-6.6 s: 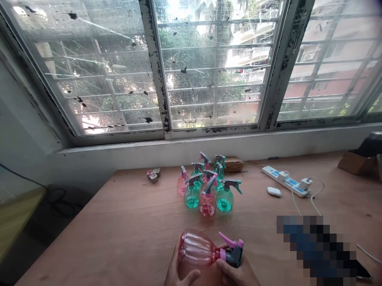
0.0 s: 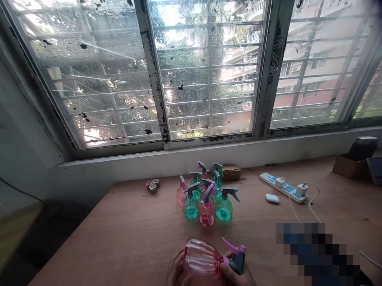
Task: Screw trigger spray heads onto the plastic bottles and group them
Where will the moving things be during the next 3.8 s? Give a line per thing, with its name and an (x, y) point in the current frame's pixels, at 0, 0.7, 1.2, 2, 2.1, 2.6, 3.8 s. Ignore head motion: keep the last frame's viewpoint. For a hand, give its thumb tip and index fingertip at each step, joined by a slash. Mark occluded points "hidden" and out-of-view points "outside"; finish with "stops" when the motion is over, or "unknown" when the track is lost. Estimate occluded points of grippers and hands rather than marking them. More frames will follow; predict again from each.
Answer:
pink ribbed spray bottle: hidden outside (220, 267) (236, 238) (231, 231) (224, 220) (226, 221)
green spray bottle: (224, 208) (224, 208) (224, 208) (224, 208) (224, 208) (224, 198) (224, 198)

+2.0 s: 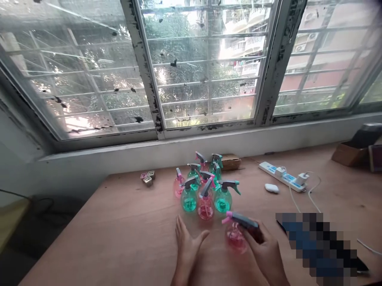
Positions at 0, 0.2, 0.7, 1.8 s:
pink ribbed spray bottle: (237, 235) (231, 226) (223, 214) (225, 215)
green spray bottle: (223, 200) (223, 200) (223, 190) (224, 191)
left hand: (204, 229)/(178, 216) (206, 221)/(181, 205) (206, 215)/(184, 200) (197, 273)/(187, 247)
right hand: (240, 227)/(243, 225) (233, 226)/(238, 221) (228, 224)/(232, 215) (216, 274)/(214, 244)

